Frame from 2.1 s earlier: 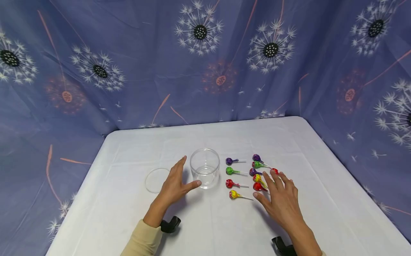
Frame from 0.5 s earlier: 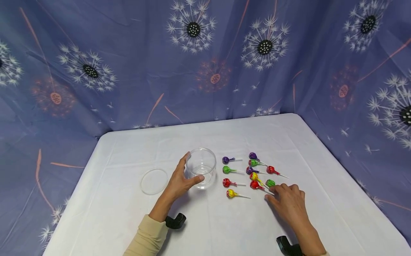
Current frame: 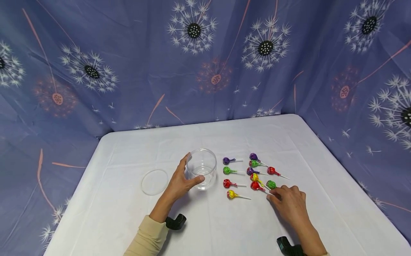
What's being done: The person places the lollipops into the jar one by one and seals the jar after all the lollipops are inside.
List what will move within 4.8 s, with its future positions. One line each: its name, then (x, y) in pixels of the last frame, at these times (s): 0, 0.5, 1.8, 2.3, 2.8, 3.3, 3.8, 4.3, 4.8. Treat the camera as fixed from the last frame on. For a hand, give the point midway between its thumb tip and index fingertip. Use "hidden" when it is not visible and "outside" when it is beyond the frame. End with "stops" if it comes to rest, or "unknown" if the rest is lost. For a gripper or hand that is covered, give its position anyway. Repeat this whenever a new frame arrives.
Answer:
red lollipop: (256, 186) (256, 186) (237, 169) (213, 158) (200, 163) (198, 169) (200, 169) (201, 176) (201, 176)
right hand: (274, 197) (273, 197) (255, 172) (228, 157) (212, 158) (203, 162) (202, 163) (217, 160) (246, 170)

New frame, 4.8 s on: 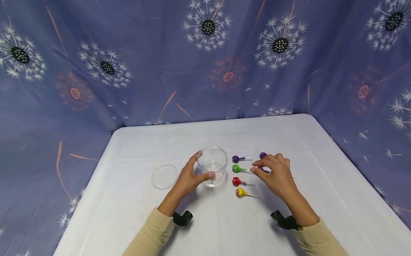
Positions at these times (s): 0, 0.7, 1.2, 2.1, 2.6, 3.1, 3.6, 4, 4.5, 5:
green lollipop: (282, 186) (282, 186) (282, 186) (283, 186) (282, 179) (259, 165) (235, 154) (219, 157) (214, 162) (211, 164)
right hand: (257, 169) (293, 184) (296, 192) (298, 193) (298, 184) (274, 165) (248, 150) (230, 151) (218, 156) (214, 158)

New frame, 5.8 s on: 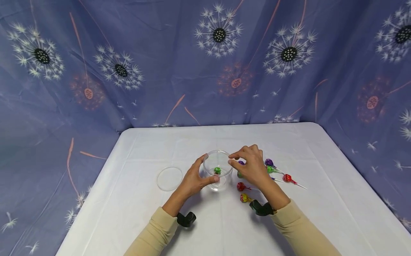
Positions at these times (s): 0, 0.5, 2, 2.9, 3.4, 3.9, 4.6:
red lollipop: (288, 178) hidden (288, 178) (289, 177) (283, 171) (262, 160) (234, 154)
right hand: (233, 161) (259, 164) (306, 186) (309, 186) (305, 173) (283, 159) (252, 149)

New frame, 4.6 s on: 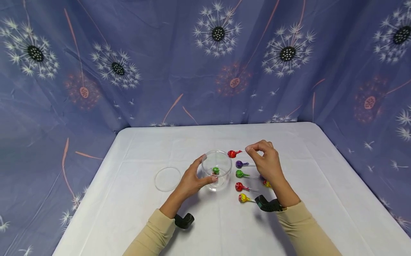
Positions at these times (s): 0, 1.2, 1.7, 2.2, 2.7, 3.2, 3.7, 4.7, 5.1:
red lollipop: (232, 154) (221, 169) (223, 179) stops
right hand: (251, 149) (224, 162) (221, 165) (230, 159) (256, 161) (276, 177) (280, 189) (282, 192) (282, 188)

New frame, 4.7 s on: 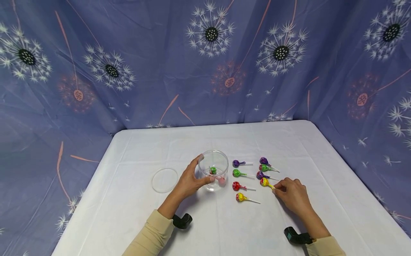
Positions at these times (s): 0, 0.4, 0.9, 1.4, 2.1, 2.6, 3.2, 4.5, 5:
yellow lollipop: (265, 183) (264, 182) (256, 173) (237, 158) (219, 158) (213, 166) (211, 170) (215, 173) (215, 173)
right hand: (279, 190) (279, 186) (270, 172) (251, 156) (230, 156) (220, 161) (215, 164) (253, 161) (266, 169)

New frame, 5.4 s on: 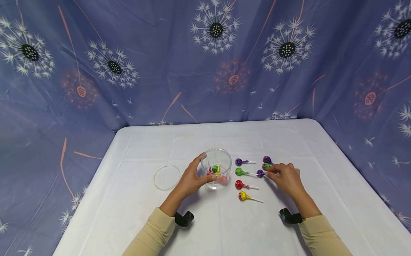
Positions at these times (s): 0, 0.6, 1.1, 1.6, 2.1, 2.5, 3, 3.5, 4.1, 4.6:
purple lollipop: (260, 174) (261, 173) (261, 174) (261, 166) (248, 155) (231, 152) (218, 165) (214, 170) (213, 184) (213, 184)
right hand: (272, 173) (276, 176) (277, 175) (277, 167) (264, 154) (247, 151) (225, 159) (218, 166) (220, 160) (248, 152)

